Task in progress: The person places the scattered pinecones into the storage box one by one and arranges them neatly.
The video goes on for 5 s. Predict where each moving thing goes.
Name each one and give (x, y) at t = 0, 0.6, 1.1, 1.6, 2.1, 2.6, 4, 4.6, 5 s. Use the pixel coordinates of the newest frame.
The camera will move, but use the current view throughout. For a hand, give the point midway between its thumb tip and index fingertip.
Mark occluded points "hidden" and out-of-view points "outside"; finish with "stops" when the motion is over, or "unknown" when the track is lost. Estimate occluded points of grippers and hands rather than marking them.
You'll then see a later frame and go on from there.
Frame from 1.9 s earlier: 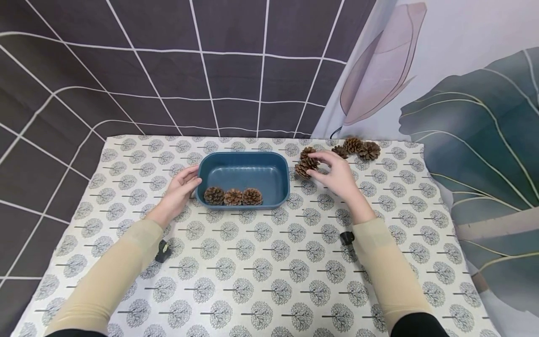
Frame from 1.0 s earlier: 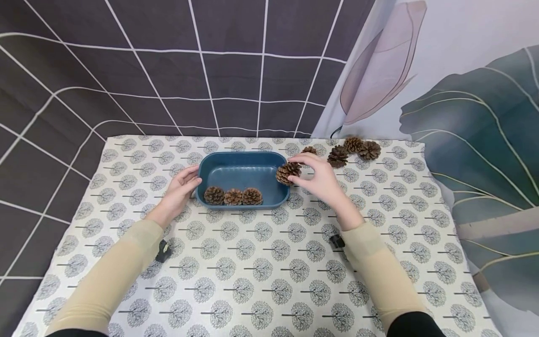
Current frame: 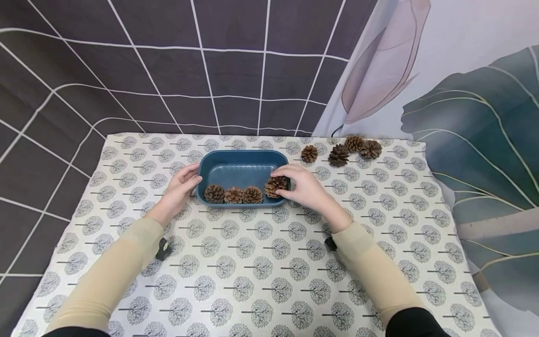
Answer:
right hand: (277, 183) (273, 190) (271, 192) (270, 193) (270, 188) (285, 169) (312, 146) stops

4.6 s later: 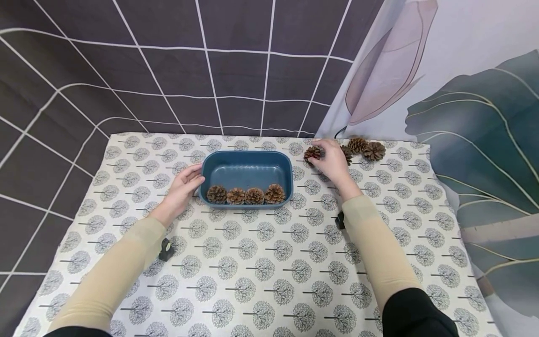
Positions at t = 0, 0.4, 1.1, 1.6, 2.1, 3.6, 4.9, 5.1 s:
small round pinecone: (314, 154) (314, 154) (308, 154) (294, 149) (289, 147) (235, 167) (223, 173) (221, 174)
right hand: (315, 150) (315, 150) (310, 149) (296, 146) (289, 144) (233, 164) (219, 172) (218, 173)

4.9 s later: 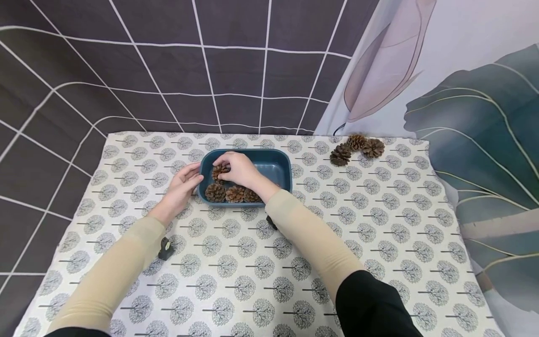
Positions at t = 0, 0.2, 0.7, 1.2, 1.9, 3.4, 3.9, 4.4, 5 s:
right hand: (217, 170) (216, 172) (214, 174) (215, 171) (234, 163) (319, 151) (343, 153) (354, 150) (352, 147)

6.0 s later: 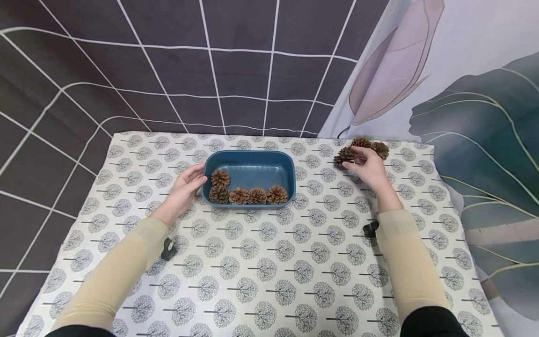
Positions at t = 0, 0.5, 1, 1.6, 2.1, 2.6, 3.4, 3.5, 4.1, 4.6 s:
dark pinecone: (344, 157) (341, 155) (328, 151) (297, 154) (273, 161) (256, 166) (241, 168) stops
right hand: (353, 154) (350, 154) (337, 150) (305, 152) (279, 160) (261, 164) (243, 166) (243, 166) (239, 167) (239, 170)

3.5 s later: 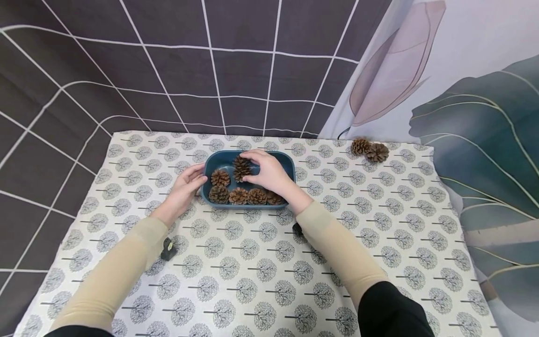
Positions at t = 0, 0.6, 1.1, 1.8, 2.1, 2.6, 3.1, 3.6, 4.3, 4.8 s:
right hand: (244, 166) (240, 167) (239, 170) (237, 173) (236, 174) (237, 173) (238, 173) (240, 172) (260, 168) (283, 170)

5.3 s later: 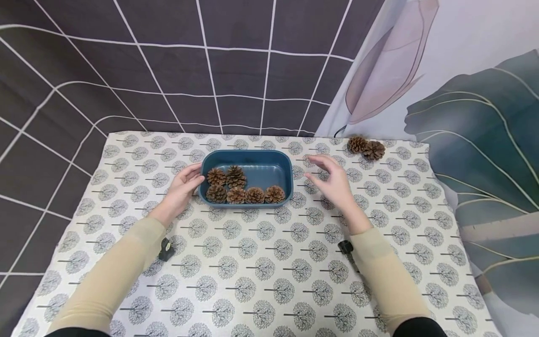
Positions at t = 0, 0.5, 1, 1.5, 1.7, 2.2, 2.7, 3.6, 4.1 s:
right hand: (312, 166) (343, 164) (364, 160) (376, 152) (378, 148) (380, 144) (380, 146) (385, 147) (384, 144)

